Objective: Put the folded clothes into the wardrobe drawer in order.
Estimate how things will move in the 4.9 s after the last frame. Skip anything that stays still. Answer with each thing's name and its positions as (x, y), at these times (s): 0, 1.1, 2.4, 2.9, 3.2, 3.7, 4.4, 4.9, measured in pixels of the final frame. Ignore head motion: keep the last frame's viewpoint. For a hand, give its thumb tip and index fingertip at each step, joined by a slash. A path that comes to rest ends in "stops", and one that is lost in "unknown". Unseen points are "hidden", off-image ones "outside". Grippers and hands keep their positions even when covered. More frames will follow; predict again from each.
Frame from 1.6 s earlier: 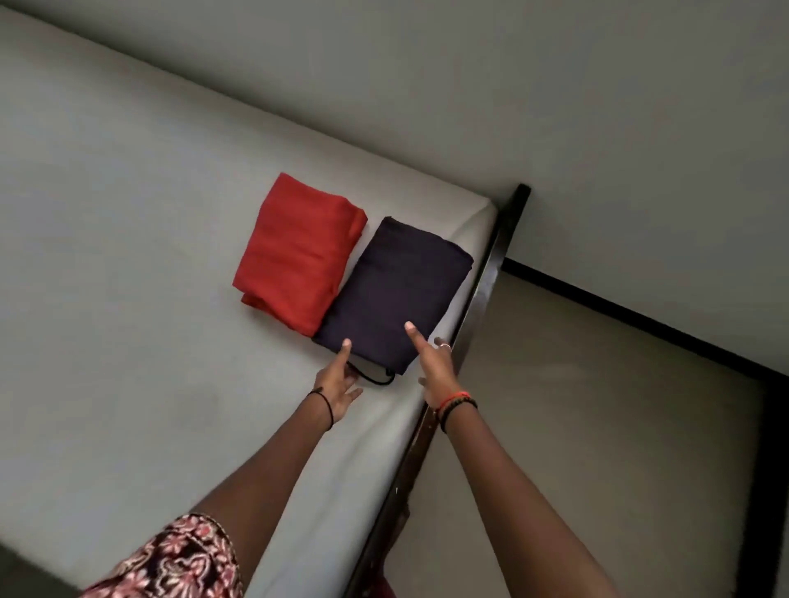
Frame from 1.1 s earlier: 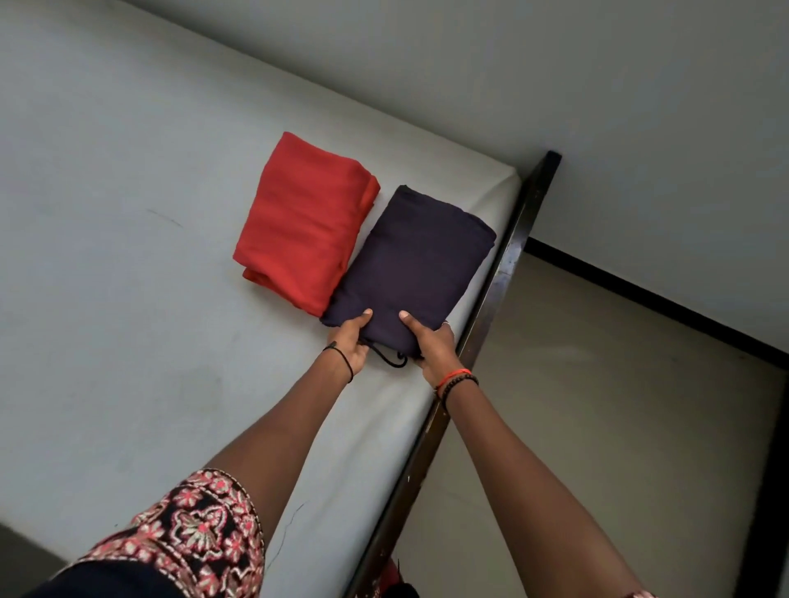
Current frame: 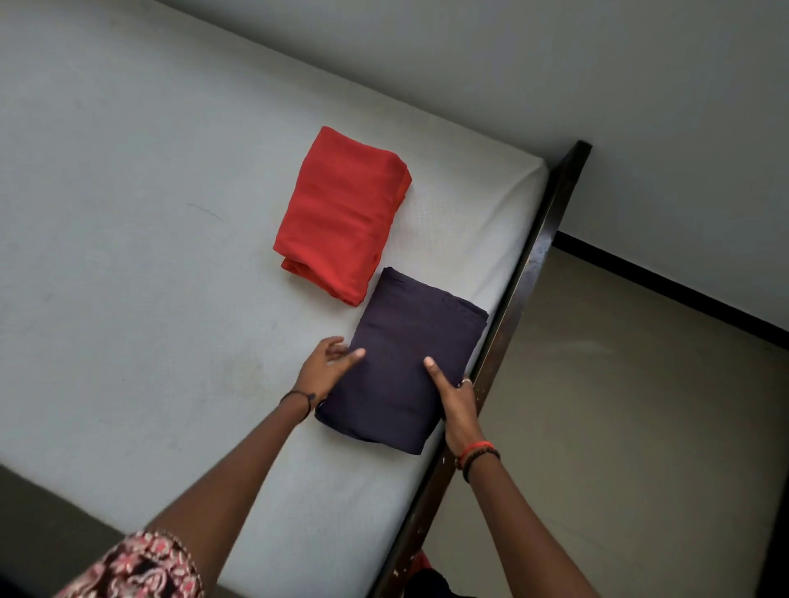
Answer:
folded dark purple garment: (402, 360) (445, 481) hidden outside outside outside outside outside
left hand: (362, 352)/(346, 341) (438, 435)/(416, 423) unknown
right hand: (422, 361)/(432, 359) (476, 466)/(467, 447) unknown

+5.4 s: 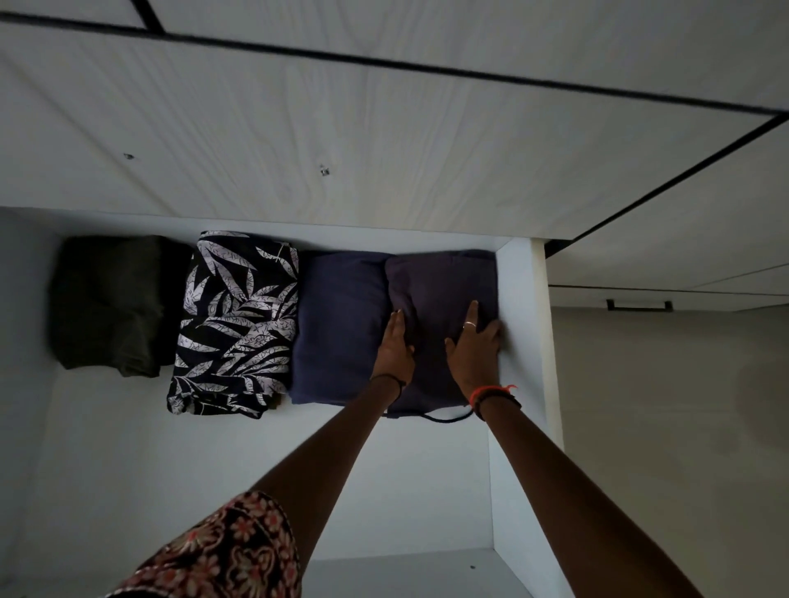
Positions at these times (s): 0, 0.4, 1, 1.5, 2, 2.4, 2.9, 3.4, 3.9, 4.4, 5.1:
folded dark purple garment: (444, 330) (444, 332) (425, 332) stops
left hand: (407, 346)/(396, 309) (364, 388)/(354, 352) outside unknown
right hand: (449, 337)/(481, 301) (425, 392)/(443, 356) outside/(161, 518) unknown

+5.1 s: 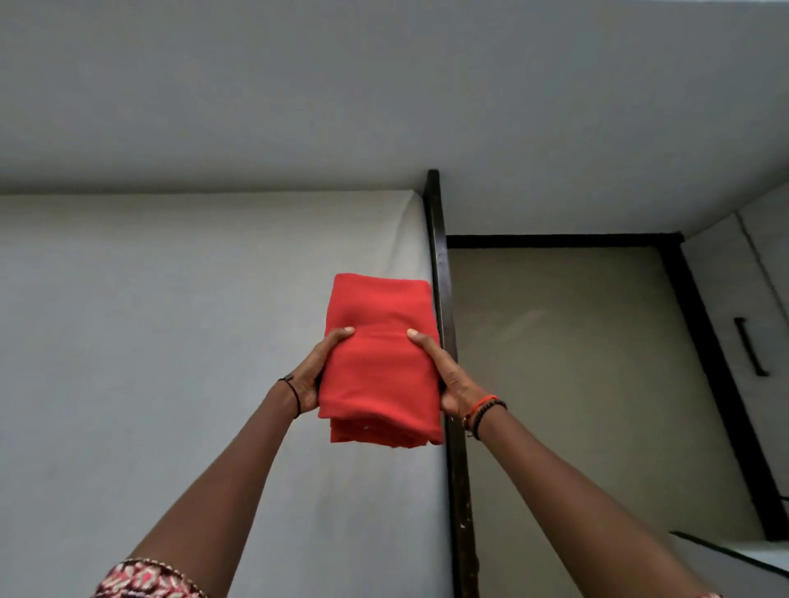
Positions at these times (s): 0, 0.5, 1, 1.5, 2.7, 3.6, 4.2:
folded red garment: (381, 359) (619, 441) outside outside outside outside outside
left hand: (358, 330)/(368, 345) (626, 403)/(590, 409) outside outside outside outside outside
right hand: (404, 334)/(395, 344) (714, 424)/(638, 417) outside outside outside outside outside

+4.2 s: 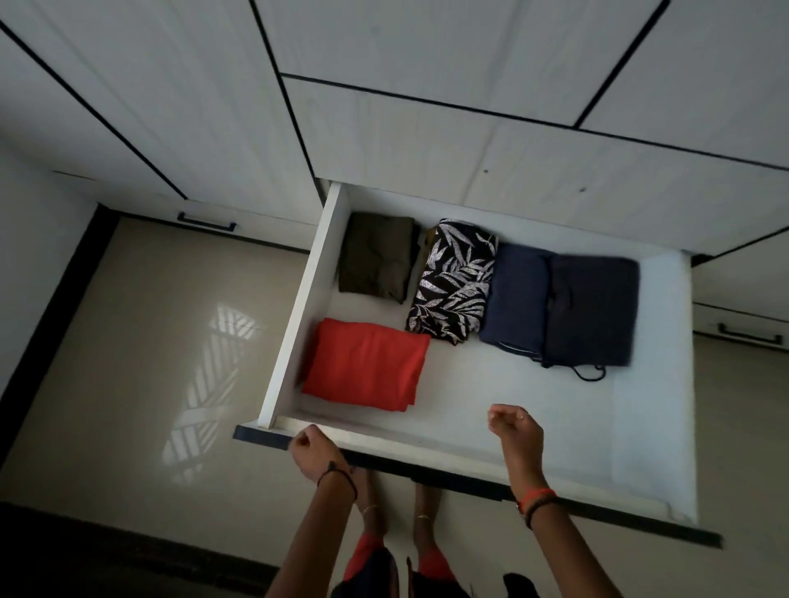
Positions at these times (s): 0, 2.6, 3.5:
white wardrobe drawer: (487, 364) (498, 250) (495, 237)
left hand: (314, 433)/(322, 433) (365, 216)/(386, 242) (374, 172)/(390, 197)
right hand: (490, 422)/(488, 412) (617, 261)/(613, 276) (640, 220)/(608, 237)

